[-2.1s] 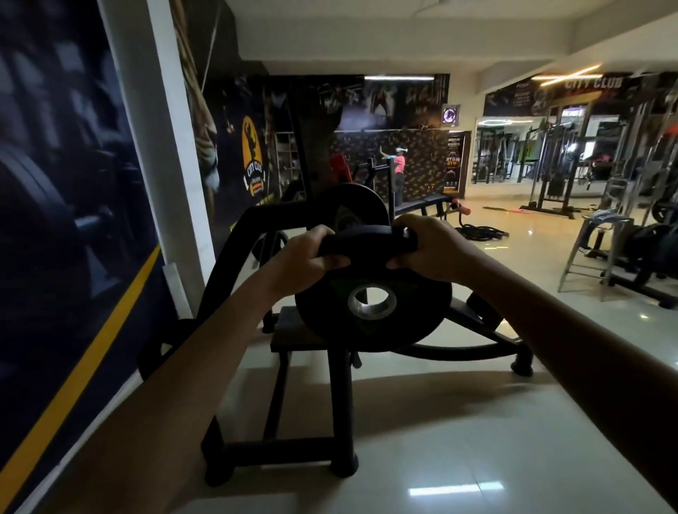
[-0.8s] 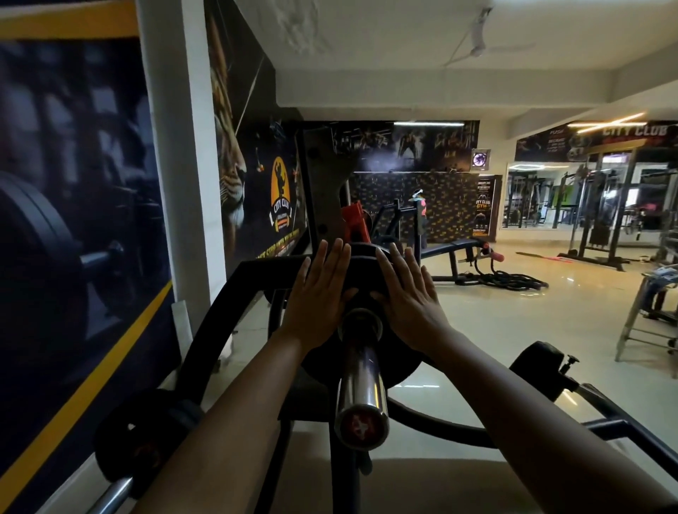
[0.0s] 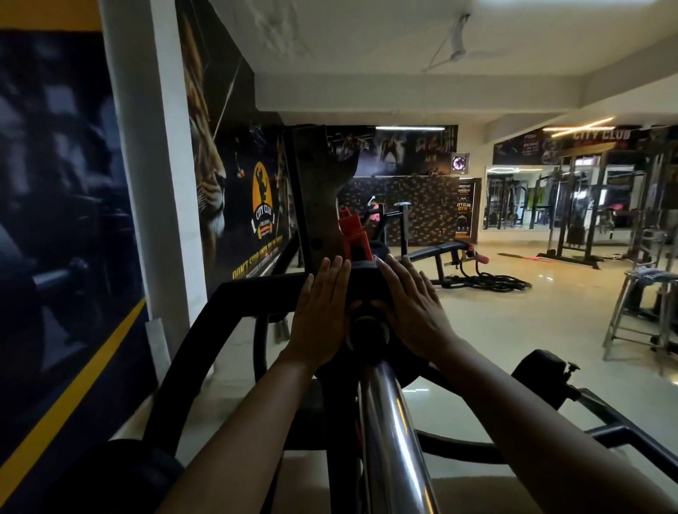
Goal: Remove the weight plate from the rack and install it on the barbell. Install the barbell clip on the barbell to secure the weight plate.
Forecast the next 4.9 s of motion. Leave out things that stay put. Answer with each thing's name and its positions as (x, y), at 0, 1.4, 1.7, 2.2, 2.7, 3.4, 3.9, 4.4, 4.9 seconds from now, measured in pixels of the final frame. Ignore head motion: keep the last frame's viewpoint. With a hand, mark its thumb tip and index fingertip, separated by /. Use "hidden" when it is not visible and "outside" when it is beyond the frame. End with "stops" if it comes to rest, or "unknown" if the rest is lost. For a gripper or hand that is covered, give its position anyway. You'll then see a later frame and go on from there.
red barbell clip: (353, 232) (353, 232) (353, 232) (350, 245) (368, 221) (433, 289) (440, 508) outside (373, 442)
left hand: (355, 297)/(344, 264) (441, 273)/(412, 241) (422, 268)/(384, 246) (420, 268)/(378, 266) (415, 271)/(381, 262) (446, 287)/(405, 270) outside outside (369, 472)/(348, 422)
right hand: (374, 301)/(382, 259) (465, 291)/(464, 252) (418, 271)/(413, 243) (372, 267)/(368, 261) (398, 234)/(390, 234) (520, 304)/(496, 291) outside outside (453, 486)/(423, 421)

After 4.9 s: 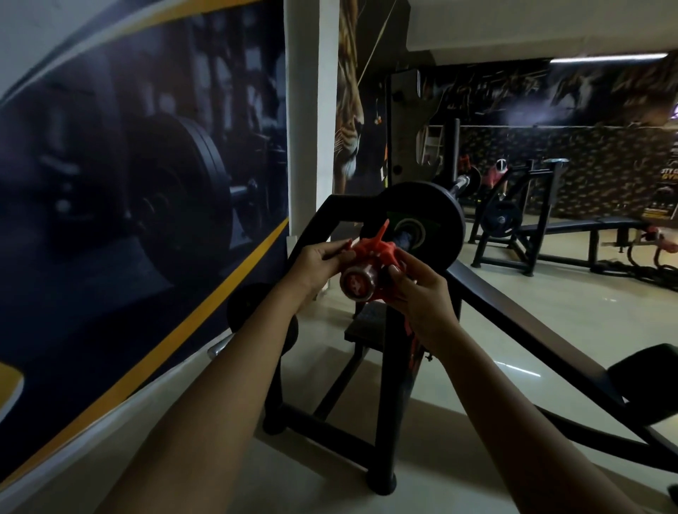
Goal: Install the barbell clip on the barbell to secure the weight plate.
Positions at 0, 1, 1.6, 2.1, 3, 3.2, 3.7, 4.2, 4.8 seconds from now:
red barbell clip: (373, 265) (410, 235) (407, 232) (408, 236) (404, 239) (406, 240) (408, 239) stops
left hand: (354, 253)/(355, 240) (391, 219)/(397, 213) (407, 197)/(397, 222) (402, 193)/(394, 212) (389, 212)/(399, 226) (392, 212)/(399, 224) (385, 251)/(386, 209) (396, 249)/(390, 207) (393, 242)/(386, 223)
right hand: (392, 269)/(393, 248) (435, 217)/(413, 234) (412, 212)/(398, 233) (414, 224)/(417, 239) (423, 209)/(436, 183) (426, 212)/(439, 184) (423, 213)/(438, 184) stops

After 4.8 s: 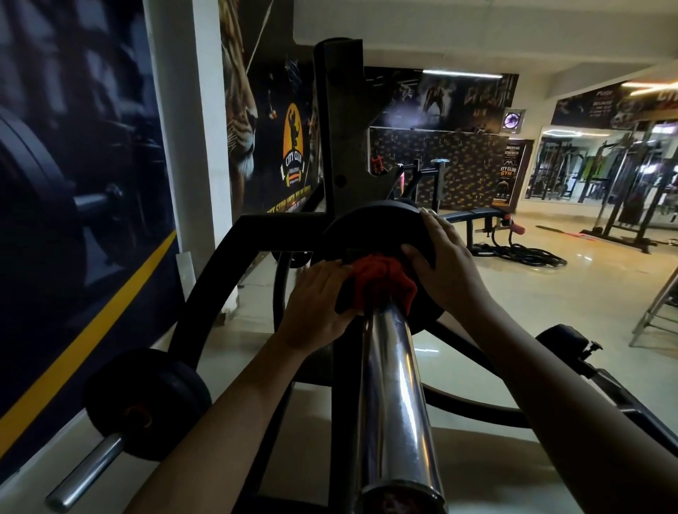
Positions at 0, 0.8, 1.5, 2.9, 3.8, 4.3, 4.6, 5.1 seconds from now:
left hand: (370, 298)/(352, 266) (330, 275)/(315, 231) outside/(628, 228) outside outside outside (640, 251)/(625, 247) (558, 228)/(546, 225)
right hand: (404, 246)/(423, 208) (385, 265)/(394, 212) outside outside outside outside (644, 250)/(637, 243) (556, 228)/(549, 223)

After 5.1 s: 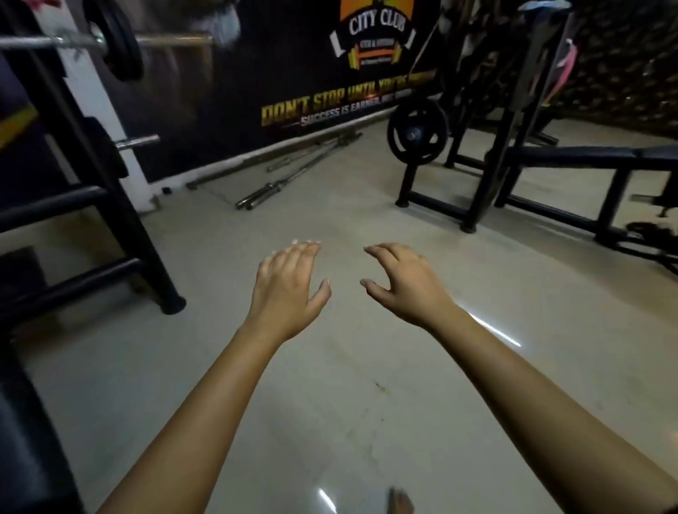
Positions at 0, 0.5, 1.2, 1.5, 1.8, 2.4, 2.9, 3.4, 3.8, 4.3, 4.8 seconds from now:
red barbell clip: outside outside outside outside outside outside outside (185, 7) (226, 30) (216, 39) (214, 38)
left hand: (327, 279)/(315, 248) (274, 153)/(257, 139) (200, 97)/(184, 88) (165, 60)/(142, 50) (104, 18)/(83, 2) (39, 0)/outside outside (198, 15)/(189, 15) (236, 32)/(219, 12) (229, 52)/(210, 19) (223, 31)/(210, 24)
right hand: (364, 277)/(367, 245) (293, 152)/(286, 133) (211, 97)/(201, 85) (171, 61)/(158, 49) (129, 20)/(117, 4) (117, 11)/outside (121, 7)/outside outside (226, 21)/(224, 17) (218, 24)/(202, 19) (206, 26)/(193, 16)

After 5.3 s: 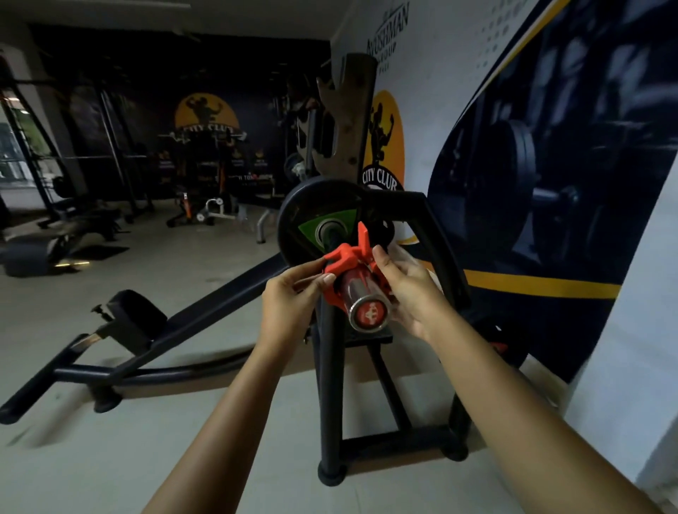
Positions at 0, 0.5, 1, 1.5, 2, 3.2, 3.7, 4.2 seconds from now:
red barbell clip: (355, 276) (334, 235) (335, 234) (333, 233) (335, 233) (335, 232) (337, 239) (337, 239)
left hand: (331, 276)/(327, 256) (318, 241)/(313, 230) (322, 241)/(313, 233) (318, 242)/(314, 240) (317, 232)/(310, 224) (329, 223)/(298, 178) (344, 209)/(327, 169) (341, 188)/(336, 148)
right hand: (368, 249)/(367, 258) (351, 235)/(353, 215) (354, 247)/(322, 196) (341, 219)/(335, 214) (339, 187)/(338, 225) (350, 213)/(355, 211) (359, 210)/(361, 194) (370, 189)/(379, 148)

